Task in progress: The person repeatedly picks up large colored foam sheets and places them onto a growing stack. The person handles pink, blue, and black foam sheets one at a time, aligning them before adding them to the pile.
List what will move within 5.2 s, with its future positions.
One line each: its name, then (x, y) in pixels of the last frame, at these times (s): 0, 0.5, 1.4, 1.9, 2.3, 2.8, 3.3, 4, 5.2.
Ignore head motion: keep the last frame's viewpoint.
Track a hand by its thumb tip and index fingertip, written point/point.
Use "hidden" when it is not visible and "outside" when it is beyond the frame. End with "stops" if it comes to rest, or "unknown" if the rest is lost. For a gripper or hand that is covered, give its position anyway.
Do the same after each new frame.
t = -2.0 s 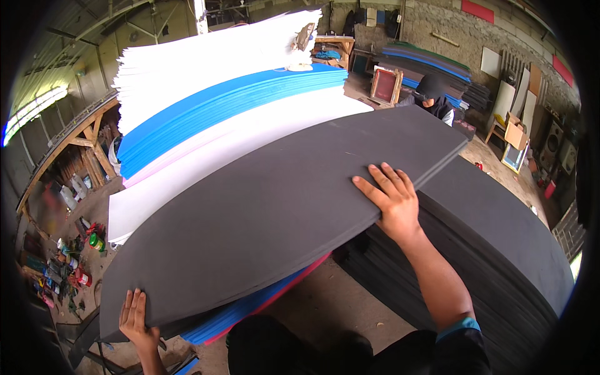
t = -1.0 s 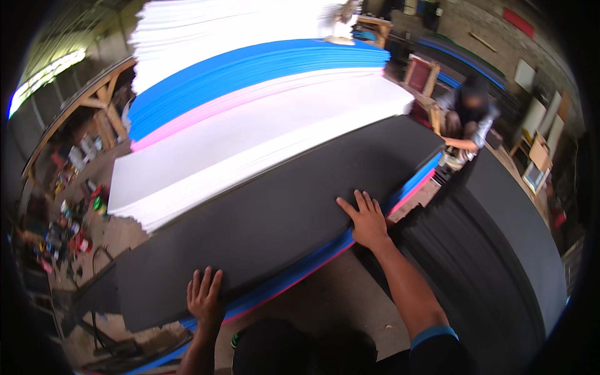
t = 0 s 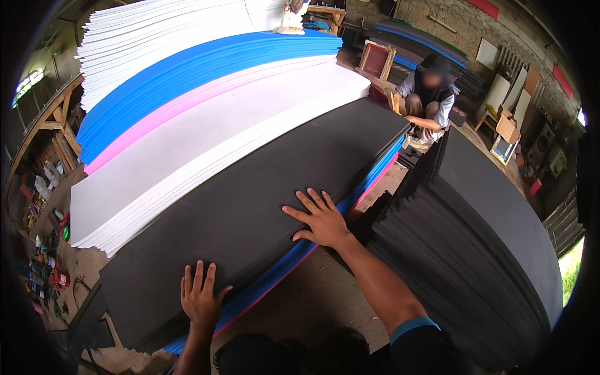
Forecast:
black foam sheet bundle: (255, 208) (260, 204) (211, 234) (234, 220) (243, 216) (253, 203) (379, 117) stops
black foam sheet bundle: (502, 206) (502, 206) (502, 206) (502, 206) (502, 206) (502, 206) (502, 206) (508, 234) (382, 224)
left hand: (227, 289)/(211, 266) (226, 285)/(210, 263) (128, 310)/(123, 322) (130, 305)/(108, 306) (127, 308)/(110, 313) (206, 275)/(182, 251) (373, 248)/(375, 217) (434, 191)/(458, 179) (178, 262)/(206, 235)
right hand: (293, 240)/(285, 207) (295, 230)/(291, 198) (307, 220)/(305, 193) (302, 225)/(302, 195) (300, 231)/(301, 199) (299, 234)/(299, 203) (456, 230)/(477, 202) (479, 248)/(497, 229) (494, 281)/(500, 254)

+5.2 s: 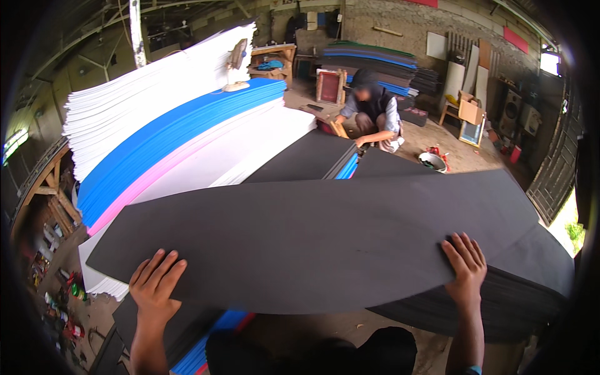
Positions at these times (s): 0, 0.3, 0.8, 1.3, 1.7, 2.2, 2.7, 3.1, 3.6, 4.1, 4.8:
black foam sheet bundle: (319, 242) (240, 249) (211, 248) (219, 254) (222, 241) (225, 236) (225, 235) (223, 234) (221, 231) (244, 221) (244, 221)
black foam sheet bundle: (534, 258) (534, 258) (534, 258) (534, 258) (534, 258) (534, 258) (534, 258) (534, 258) (534, 258) (534, 258) (465, 212)
left hand: (165, 285)/(178, 263) (140, 337)/(134, 311) (141, 369)/(129, 352) (173, 349)/(169, 334) (192, 329)/(186, 310) (202, 324)/(191, 300) (213, 315)/(189, 297) (216, 314)/(191, 296) (237, 292)/(214, 264) (357, 233)/(348, 196) (346, 175)/(336, 161)
right hand: (452, 268)/(447, 242) (359, 232)/(348, 218) (273, 233)/(257, 227) (283, 230)/(269, 218) (288, 230)/(273, 217) (295, 223)/(278, 209) (294, 222)/(279, 207) (294, 222)/(278, 206) (289, 240)/(277, 220) (402, 236)/(407, 211) (413, 234)/(423, 209)

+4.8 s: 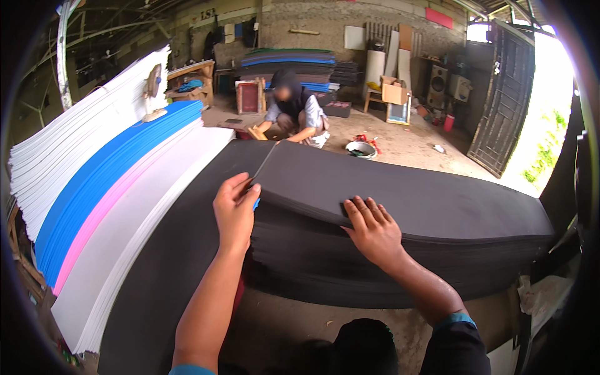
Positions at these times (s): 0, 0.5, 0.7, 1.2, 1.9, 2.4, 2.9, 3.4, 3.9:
black foam sheet bundle: (394, 192) (360, 208) (338, 220) (315, 224) (189, 271) (158, 291) (167, 288) (168, 276) (158, 302)
left hand: (258, 185)/(248, 174) (228, 233)/(242, 214) (179, 246)/(188, 224) (225, 263)/(243, 247) (124, 371)/(114, 348) outside outside (173, 370)/(155, 355) (180, 354)/(154, 344)
right hand: (345, 227)/(347, 200) (358, 253)/(352, 229) (405, 262)/(402, 234) (380, 270)/(369, 249) (303, 234)/(288, 219) (229, 239)/(206, 233) (232, 247)/(209, 236) (234, 246)/(208, 236) (238, 239)/(212, 228)

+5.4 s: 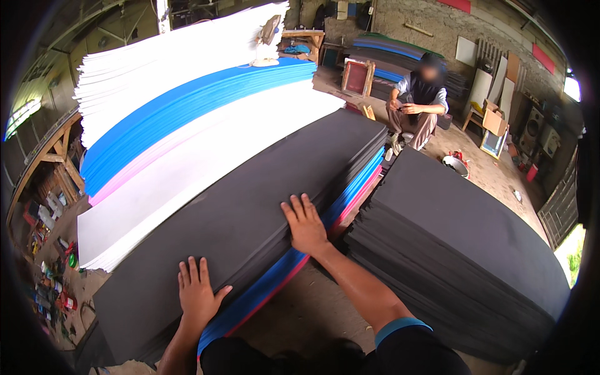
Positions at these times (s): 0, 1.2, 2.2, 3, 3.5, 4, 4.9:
black foam sheet bundle: (239, 214) (241, 209) (261, 205) (261, 205) (261, 205) (261, 205) hidden
black foam sheet bundle: (473, 214) (473, 214) (473, 214) (447, 226) (403, 207) (313, 212) (216, 242)
left hand: (230, 287)/(202, 260) (252, 261)/(234, 238) (423, 255)/(430, 222) (322, 216)/(341, 194) (291, 200)/(325, 178) (159, 265)/(165, 234) (158, 344)/(151, 325)
right hand: (294, 230)/(285, 202) (275, 235)/(275, 212) (449, 268)/(462, 241) (481, 295)/(493, 266) (481, 290)/(488, 258) (437, 249)/(431, 220) (302, 224)/(278, 209)

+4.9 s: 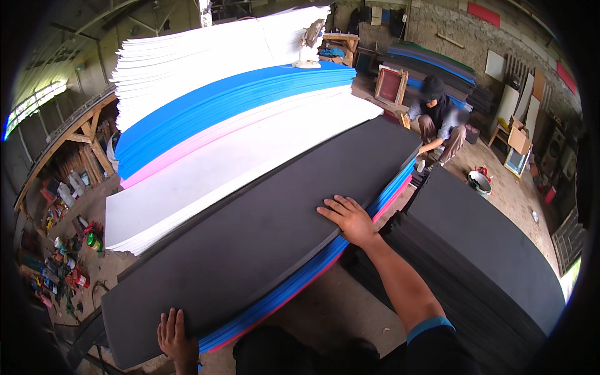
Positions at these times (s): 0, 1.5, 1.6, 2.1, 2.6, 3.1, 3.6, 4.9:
black foam sheet bundle: (258, 234) (278, 199) (278, 200) (261, 216) (232, 237) (240, 233) (279, 201) (365, 135)
left hand: (182, 331)/(178, 311) (215, 300)/(194, 277) (219, 300)/(194, 274) (226, 301)/(200, 282) (127, 314)/(117, 325) (139, 310)/(121, 308) (285, 266)/(275, 234) (380, 228)/(403, 213)
right hand: (340, 223)/(320, 207) (325, 226)/(324, 196) (324, 227)/(324, 196) (331, 225)/(329, 198) (327, 227)/(325, 200) (325, 228)/(325, 201) (327, 239)/(324, 214) (492, 316)/(503, 284)

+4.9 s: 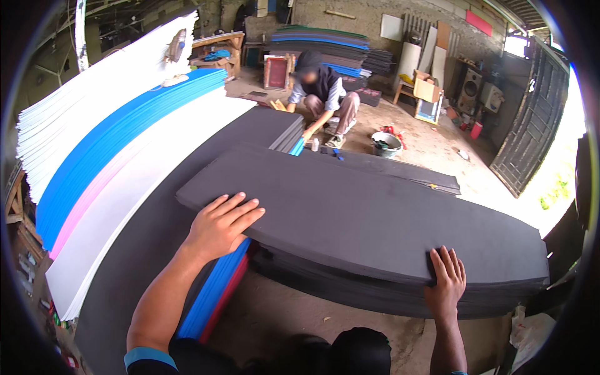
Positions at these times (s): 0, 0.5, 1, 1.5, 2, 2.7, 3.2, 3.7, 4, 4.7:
black foam sheet bundle: (356, 214) (328, 218) (249, 241) (148, 262) (147, 268) (145, 251) (141, 256) (136, 261) (138, 254) (151, 231)
left hand: (248, 234)/(264, 213) (263, 235)/(275, 223) (133, 258)/(140, 238) (115, 360)/(98, 337) outside/(118, 367) outside/(114, 372) (130, 362)/(116, 342) (133, 355)/(117, 336) (148, 351)/(119, 339) (235, 270)/(214, 232)
right hand: (433, 283)/(431, 249) (406, 285)/(398, 255) (427, 285)/(418, 258) (299, 225)/(279, 208) (233, 223)/(205, 216) (207, 239)/(185, 234) (223, 228)/(205, 199) (219, 234)/(205, 200) (213, 235)/(205, 200) (282, 246)/(280, 205)

